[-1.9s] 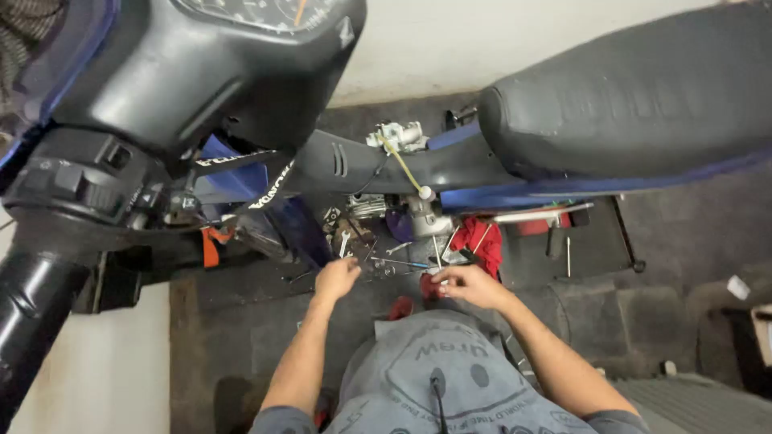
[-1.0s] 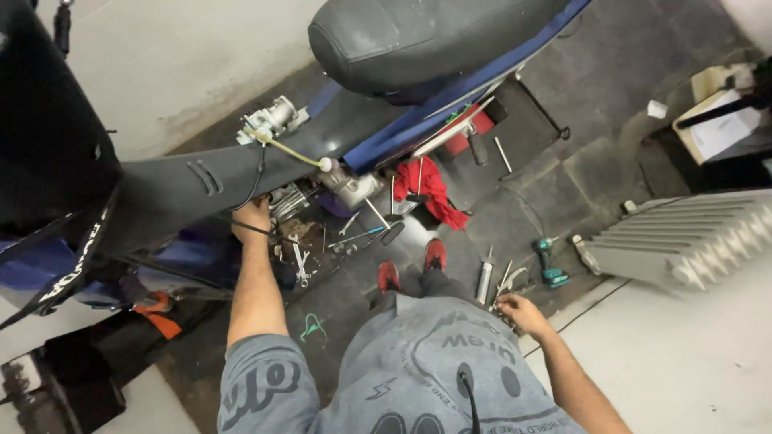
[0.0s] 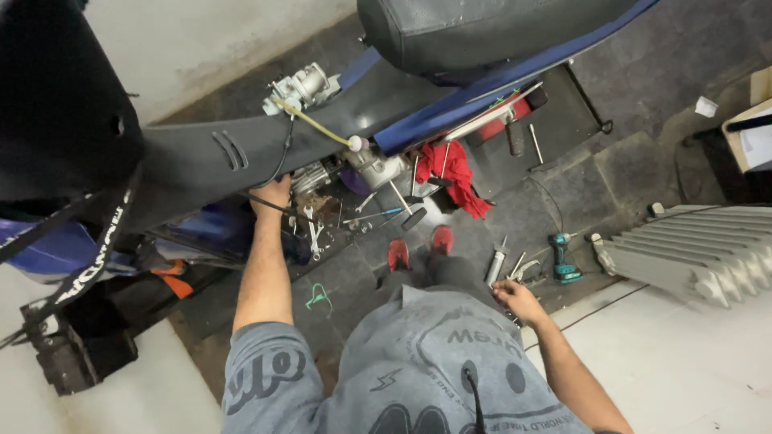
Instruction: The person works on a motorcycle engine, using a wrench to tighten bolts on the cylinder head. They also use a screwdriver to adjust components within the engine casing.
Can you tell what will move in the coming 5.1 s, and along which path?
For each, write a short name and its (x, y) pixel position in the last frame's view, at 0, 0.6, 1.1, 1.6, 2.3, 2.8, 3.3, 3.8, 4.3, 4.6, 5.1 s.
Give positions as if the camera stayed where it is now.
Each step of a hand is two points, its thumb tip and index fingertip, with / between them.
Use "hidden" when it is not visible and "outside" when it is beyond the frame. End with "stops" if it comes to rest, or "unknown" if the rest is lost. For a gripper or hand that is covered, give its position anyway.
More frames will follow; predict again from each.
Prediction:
motorcycle front wheel with blue fender: (163, 251) (163, 251) (163, 251) (163, 251) (163, 251) (232, 278) (198, 267) (188, 264) (190, 248) (191, 240) (191, 240)
left hand: (287, 173)/(274, 169) (301, 149)/(288, 142) (303, 144)/(301, 141) unknown
right hand: (496, 293)/(492, 288) (441, 233)/(441, 228) (405, 227)/(403, 224) (405, 221)/(402, 217) (399, 215)/(396, 212) (286, 225)/(293, 188) (286, 201)/(289, 168) (312, 228)/(309, 202) (383, 265)/(374, 252) (394, 260)/(388, 251) (479, 278)/(480, 272)

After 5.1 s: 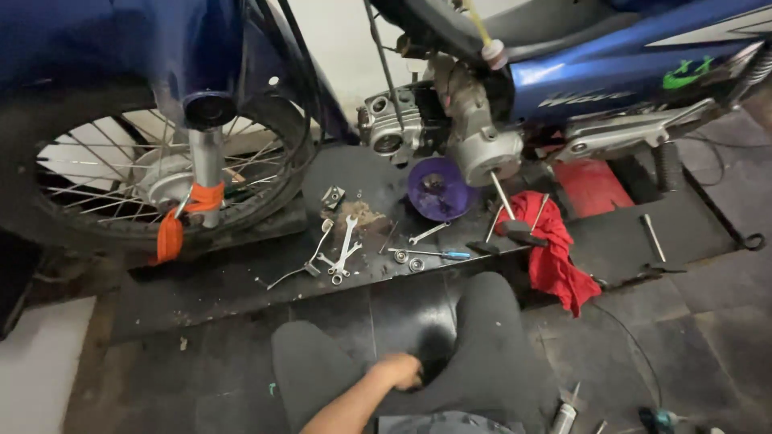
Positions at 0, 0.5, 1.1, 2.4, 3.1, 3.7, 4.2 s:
left hand: (416, 381)/(415, 376) (421, 398)/(420, 399) (394, 186)/(392, 176) (381, 105)/(382, 100) (381, 109)/(379, 101) (382, 107)/(386, 99) (391, 106)/(387, 99)
right hand: (541, 388)/(542, 380) outside (555, 316)/(555, 310) (413, 315)/(410, 306) stops

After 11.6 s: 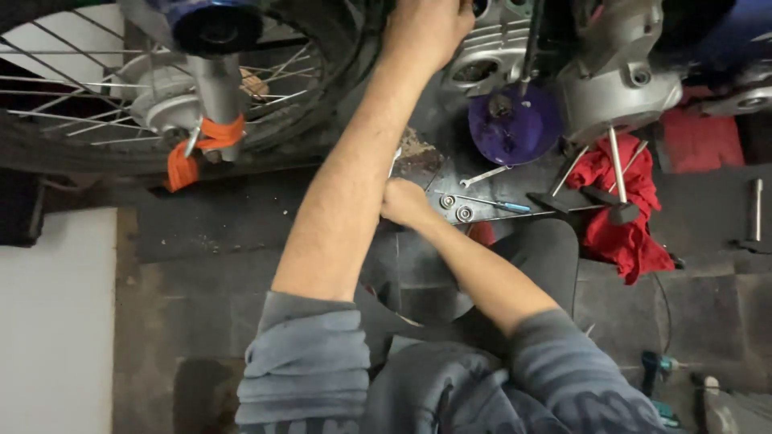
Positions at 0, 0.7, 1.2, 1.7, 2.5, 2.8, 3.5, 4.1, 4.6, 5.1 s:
small silver combination wrench: hidden (414, 164) outside outside outside outside outside outside (501, 229) (440, 210)
left hand: outside outside outside outside outside outside outside outside outside (479, 1)/outside
right hand: (372, 203)/(376, 197) (408, 162)/(410, 157) (531, 0)/outside outside outside outside outside outside (503, 234)/(507, 230) (445, 215)/(449, 207)

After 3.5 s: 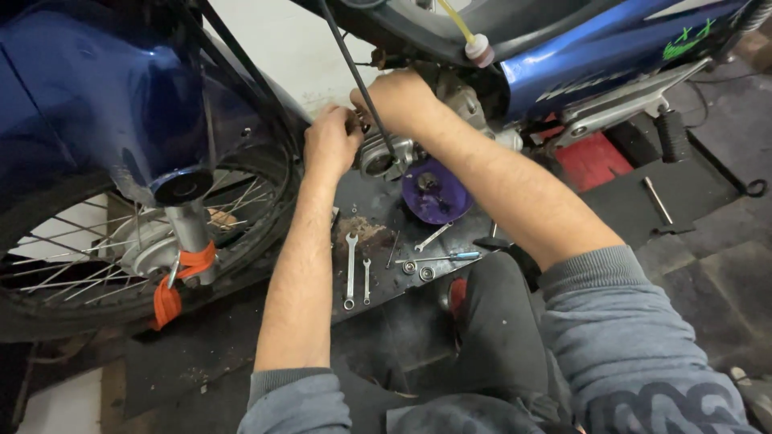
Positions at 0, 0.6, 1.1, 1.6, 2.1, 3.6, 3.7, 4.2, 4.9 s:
black-grip T-handle socket wrench: (515, 216) (515, 216) (515, 216) (515, 216) (515, 216) (525, 227) stops
small silver combination wrench: (363, 117) (392, 101) (439, 279) (393, 283) stops
right hand: (364, 116)/(369, 105) (391, 118)/(405, 107) (443, 283)/(446, 279) (401, 286)/(403, 278) (450, 280)/(442, 274) (531, 232)/(523, 221) (530, 232)/(523, 221) (526, 234)/(520, 221) (523, 234)/(521, 222)

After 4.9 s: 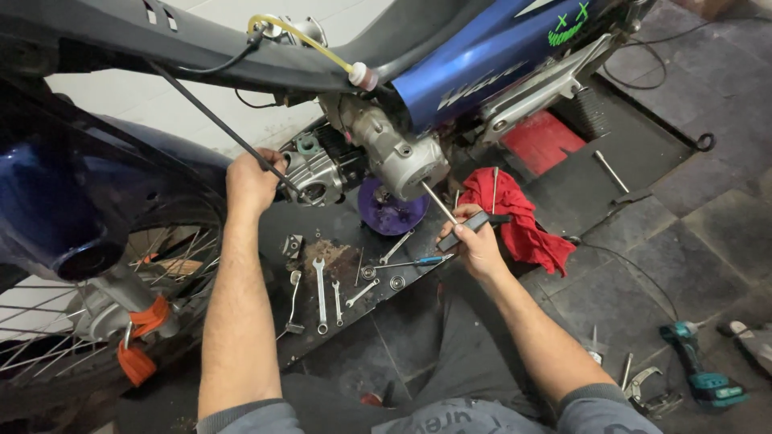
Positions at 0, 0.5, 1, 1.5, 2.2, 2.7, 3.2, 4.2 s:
right hand: (456, 225)/(456, 213) (452, 231)/(454, 218) (454, 241)/(446, 222) (456, 244)/(441, 230) (463, 231)/(460, 210) (458, 230)/(464, 215) (453, 244)/(446, 227) (453, 227)/(457, 212)

